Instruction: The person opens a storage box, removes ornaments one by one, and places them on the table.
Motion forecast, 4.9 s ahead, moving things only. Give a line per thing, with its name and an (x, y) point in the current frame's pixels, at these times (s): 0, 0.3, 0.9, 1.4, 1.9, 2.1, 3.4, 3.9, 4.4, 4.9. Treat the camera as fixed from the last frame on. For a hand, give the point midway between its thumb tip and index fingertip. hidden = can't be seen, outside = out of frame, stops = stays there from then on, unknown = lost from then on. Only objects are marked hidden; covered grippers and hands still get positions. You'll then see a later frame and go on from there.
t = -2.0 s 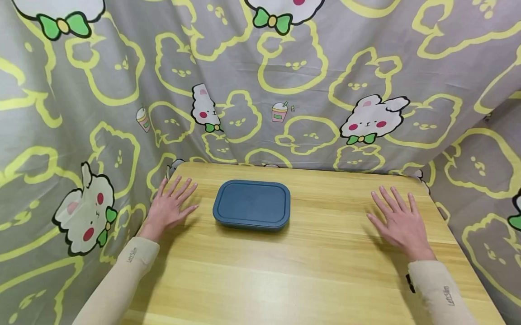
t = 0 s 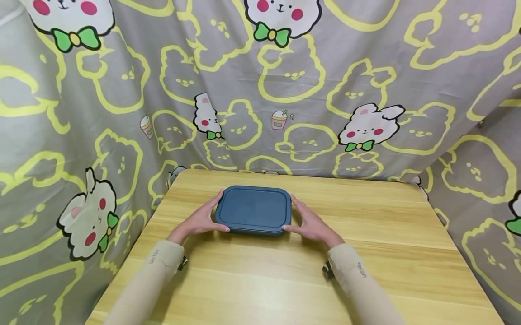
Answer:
blue box lid: (253, 208) (254, 208) (254, 206) (254, 202) (254, 205) (254, 213) (249, 262) stops
left hand: (225, 210) (226, 211) (226, 211) (225, 208) (220, 207) (217, 208) (214, 244) (216, 246) stops
right hand: (288, 211) (286, 213) (287, 213) (287, 209) (291, 212) (294, 216) (288, 252) stops

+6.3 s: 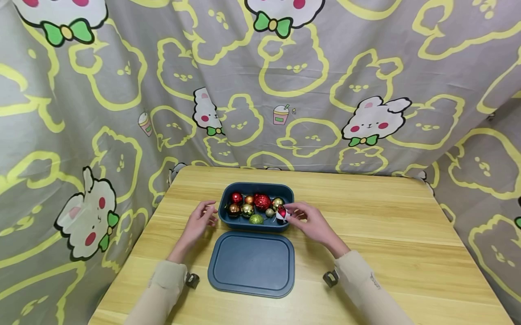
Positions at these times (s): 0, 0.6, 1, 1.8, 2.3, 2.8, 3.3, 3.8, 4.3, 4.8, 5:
large red patterned ornament: (262, 202) (262, 202) (262, 201) (261, 201) (260, 197) (271, 193) (297, 191) (318, 192) (319, 201) stops
right hand: (286, 214) (264, 197) (259, 199) (258, 202) (258, 198) (269, 193) (295, 191) (317, 191) (319, 200) stops

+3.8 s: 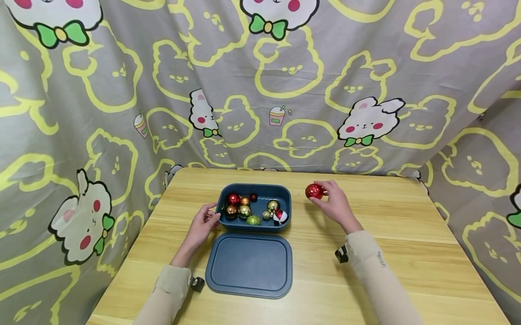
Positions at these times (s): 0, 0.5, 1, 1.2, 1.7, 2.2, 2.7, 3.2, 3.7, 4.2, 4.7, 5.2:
large red patterned ornament: (314, 192) (316, 202) stops
green glitter ornament: (253, 220) (253, 220) (253, 220) (253, 220) (253, 220) (253, 220) (253, 220) (253, 220) (252, 219) (251, 219) (252, 216) (259, 211)
right hand: (313, 191) (316, 200) (315, 202) (315, 202) (315, 198) (302, 192) (265, 203) (250, 217) (248, 220) (248, 220) (249, 216) (256, 210)

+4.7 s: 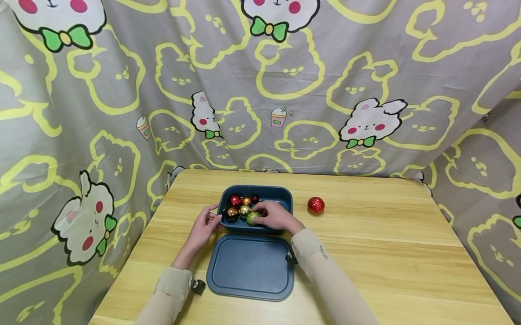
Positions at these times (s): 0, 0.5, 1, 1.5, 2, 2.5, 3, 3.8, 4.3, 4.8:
green glitter ornament: (253, 218) (260, 212) (278, 205) (307, 199) (329, 197) (335, 199) (334, 204) (331, 208) stops
right hand: (250, 217) (257, 211) (276, 203) (308, 196) (331, 194) (338, 197) (336, 200) (334, 204) (334, 203) (329, 190)

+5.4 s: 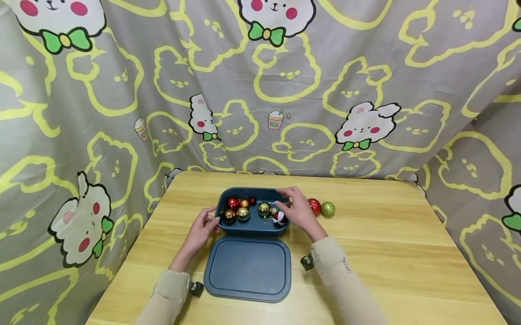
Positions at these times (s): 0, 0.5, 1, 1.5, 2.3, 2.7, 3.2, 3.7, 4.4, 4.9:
shiny gold ornament: (264, 209) (262, 210) (258, 212) (258, 212) (257, 212) (255, 207) (270, 201) (313, 195) (342, 202) (342, 208)
right hand: (276, 197) (258, 205) (255, 210) (254, 212) (253, 213) (254, 208) (270, 201) (314, 195) (344, 201) (344, 206)

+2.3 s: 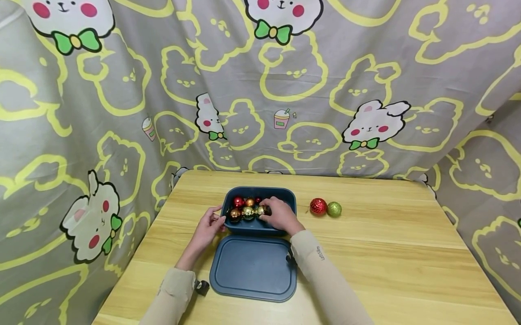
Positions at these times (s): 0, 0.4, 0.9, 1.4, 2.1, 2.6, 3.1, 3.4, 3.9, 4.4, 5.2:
shiny gold ornament: (263, 211) (260, 207) (276, 201) (319, 195) (349, 202) (349, 208) (348, 208) (348, 209) (348, 209) (347, 209) hidden
right hand: (259, 212) (259, 207) (276, 201) (320, 195) (351, 201) (350, 206) (350, 206) (350, 206) (350, 204) (350, 198) (331, 189)

